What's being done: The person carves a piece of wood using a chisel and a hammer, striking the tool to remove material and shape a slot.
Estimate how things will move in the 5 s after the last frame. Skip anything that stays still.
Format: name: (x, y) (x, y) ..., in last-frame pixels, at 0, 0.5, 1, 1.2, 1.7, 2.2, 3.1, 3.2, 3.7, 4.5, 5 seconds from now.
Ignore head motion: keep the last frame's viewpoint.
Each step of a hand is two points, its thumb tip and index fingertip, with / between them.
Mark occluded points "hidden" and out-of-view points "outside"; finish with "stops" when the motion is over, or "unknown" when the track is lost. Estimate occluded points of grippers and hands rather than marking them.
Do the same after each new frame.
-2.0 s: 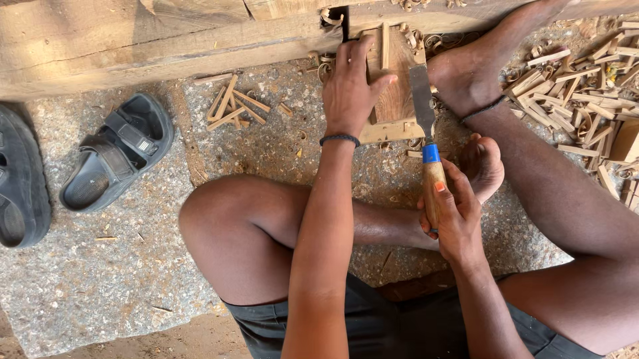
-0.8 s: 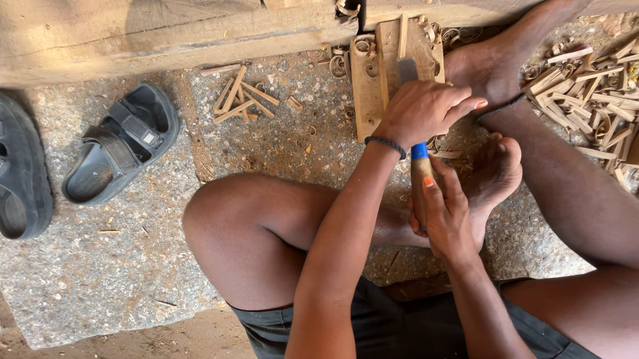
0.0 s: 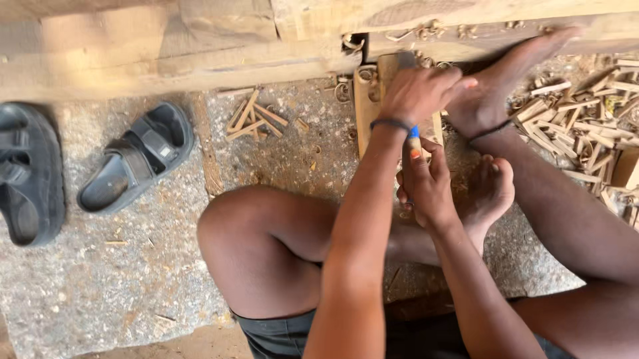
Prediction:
chisel with wooden handle and blue collar: (412, 130) (501, 142) (482, 150) (459, 160) (441, 172) (436, 169) (425, 162) (423, 160) (415, 149) (409, 126) (513, 130)
left hand: (468, 82)/(449, 82) (418, 100)/(389, 67) (398, 90)/(382, 64) (401, 91)/(378, 66) (499, 153)/(488, 127) (494, 145)/(459, 146) (478, 125)/(457, 130) (474, 123)/(458, 127) (467, 111)/(445, 118) (458, 84)/(441, 76) (406, 87)/(393, 55)
right hand: (420, 148)/(416, 136) (510, 171)/(502, 159) (488, 183)/(487, 165) (468, 192)/(464, 175) (456, 197)/(448, 181) (455, 190)/(443, 179) (440, 187)/(434, 175) (436, 185)/(431, 175) (424, 171)/(420, 164) (416, 144)/(414, 138) (517, 157)/(509, 157)

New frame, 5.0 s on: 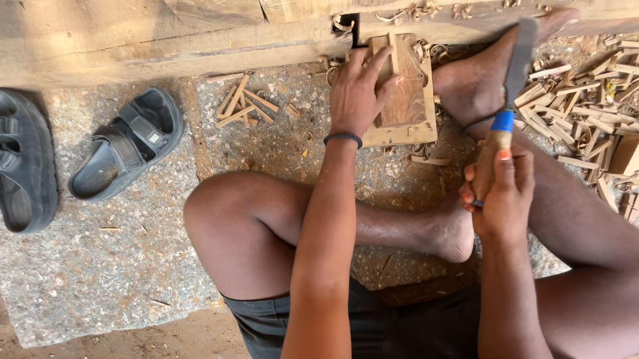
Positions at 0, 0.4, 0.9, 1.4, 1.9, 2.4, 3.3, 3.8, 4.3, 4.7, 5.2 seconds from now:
chisel with wooden handle and blue collar: (504, 117) (472, 116) (442, 139) (424, 162) (420, 160) (407, 137) (444, 143) (432, 153) (428, 158) (424, 154) (417, 149)
left hand: (398, 75)/(385, 42) (394, 83)/(380, 58) (396, 84)/(366, 37) (487, 148)/(455, 141) (481, 136)/(445, 136) (468, 109)/(438, 114) (505, 111)/(484, 112) (488, 121)/(465, 123) (485, 125)/(458, 130) (479, 120)/(449, 127) (465, 111)/(442, 121)
right hand: (507, 145)/(501, 145) (476, 149)/(472, 149) (452, 169)/(447, 167) (438, 186)/(429, 184) (434, 181)/(425, 182) (414, 164)/(413, 166) (457, 160)/(449, 164) (447, 174)/(439, 177) (442, 180)/(435, 185) (439, 175)/(432, 180) (420, 169)/(422, 174)

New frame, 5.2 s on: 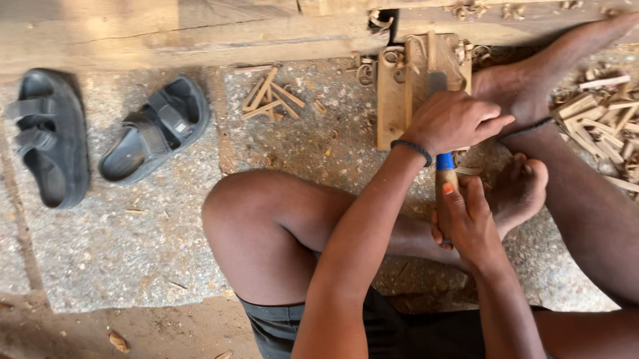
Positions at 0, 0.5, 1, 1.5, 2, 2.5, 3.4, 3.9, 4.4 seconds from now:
chisel with wooden handle and blue collar: (444, 158) (434, 137) (455, 117) (456, 161) (456, 162) (455, 166) (454, 160) (446, 157) (436, 127)
left hand: (503, 120)/(475, 127) (492, 102)/(467, 106) (538, 79)/(516, 71) (528, 140)/(489, 139) (523, 136)/(488, 137) (522, 138)/(486, 140) (520, 131)/(485, 135) (508, 120)/(479, 124) (502, 93)/(477, 97)
right hand: (446, 182)/(448, 186) (432, 159)/(434, 167) (457, 149)/(447, 158) (463, 192)/(459, 198) (472, 192)/(454, 189) (473, 195)/(452, 194) (471, 190)/(453, 189) (455, 181)/(441, 187) (440, 153)/(433, 169)

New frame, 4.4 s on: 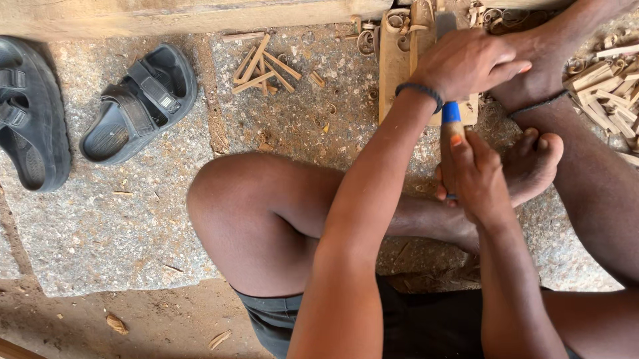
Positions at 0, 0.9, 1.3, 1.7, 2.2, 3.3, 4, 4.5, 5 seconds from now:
chisel with wooden handle and blue collar: (450, 109) (492, 113) (469, 133) (460, 119) (452, 95) (479, 162) (496, 169) (501, 164) (493, 157)
thin wooden strip: (440, 6) (440, 6) (440, 6) (440, 6) hidden (452, 28) stops
left hand: (525, 72)/(495, 75) (591, 71)/(552, 62) (549, 98)/(508, 102) (540, 76)/(512, 77) (544, 47)/(516, 39) (446, 58)/(430, 24) (447, 53)/(448, 24) (451, 50)/(440, 14) (455, 65)/outside
right hand: (457, 139)/(446, 156) (499, 150)/(485, 140) (479, 163)/(467, 175) (465, 147)/(458, 161) (451, 123)/(445, 138) (479, 202)/(470, 195) (493, 219)/(510, 181) (497, 215)/(515, 179) (504, 205)/(506, 171)

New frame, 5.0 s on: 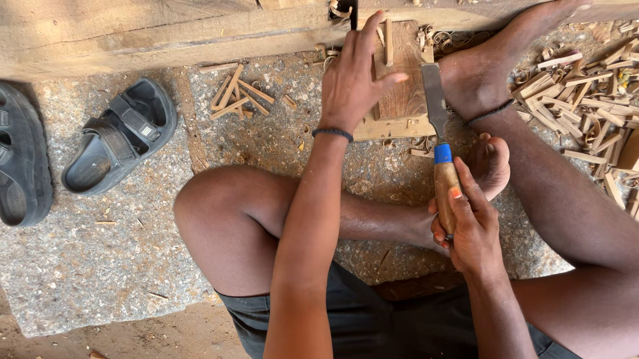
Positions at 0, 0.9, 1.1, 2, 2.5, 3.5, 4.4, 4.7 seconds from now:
chisel with wooden handle and blue collar: (441, 150) (417, 154) (417, 153) (408, 141) (412, 140) (398, 107) (435, 153) (434, 151)
left hand: (400, 76)/(370, 17) (477, 138)/(442, 130) (474, 136)/(442, 129) (464, 102)/(441, 110) (465, 96)/(448, 101) (459, 75)/(432, 80) (497, 128)/(471, 127) (494, 127)/(472, 124)
right hand: (455, 191)/(455, 162) (437, 183)/(430, 159) (437, 183)/(431, 160) (420, 179)/(418, 153) (432, 170)/(427, 147) (397, 141)/(403, 117) (454, 180)/(444, 157) (454, 180)/(444, 155)

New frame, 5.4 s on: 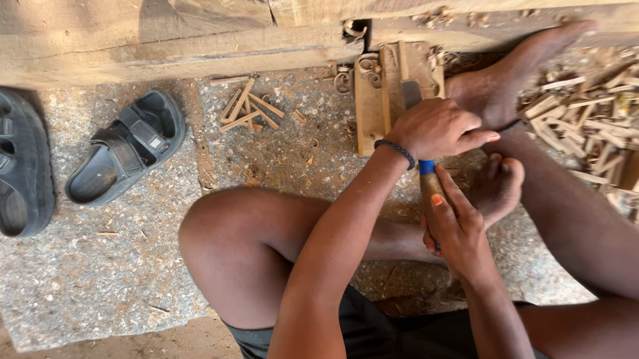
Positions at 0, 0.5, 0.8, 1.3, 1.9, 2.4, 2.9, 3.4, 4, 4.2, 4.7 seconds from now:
chisel with wooden handle and blue collar: (425, 164) (407, 132) (445, 133) (434, 169) (413, 155) (398, 150) (620, 133) (532, 149) (499, 147) (479, 151) (447, 165)
thin wooden strip: (403, 61) (403, 61) (403, 61) (403, 61) (403, 61) (406, 72) (409, 82) (420, 70) (416, 68) (415, 69) (420, 78)
left hand: (493, 139)/(456, 143) (474, 104)/(445, 100) (492, 116)/(471, 109) (491, 162)/(450, 157) (466, 115)/(450, 119) (453, 113)/(438, 110) (392, 92)/(375, 72) (400, 96)/(392, 62) (391, 85)/(387, 58) (388, 87)/(384, 63) (396, 88)/(370, 60)
right hand: (439, 199)/(440, 171) (412, 163)/(416, 136) (457, 170)/(452, 141) (452, 200)/(444, 175) (422, 183)/(420, 156) (401, 177)/(406, 153) (598, 171)/(611, 150) (525, 181)/(526, 164) (486, 182)/(502, 160) (468, 186)/(484, 165) (447, 201)/(457, 176)

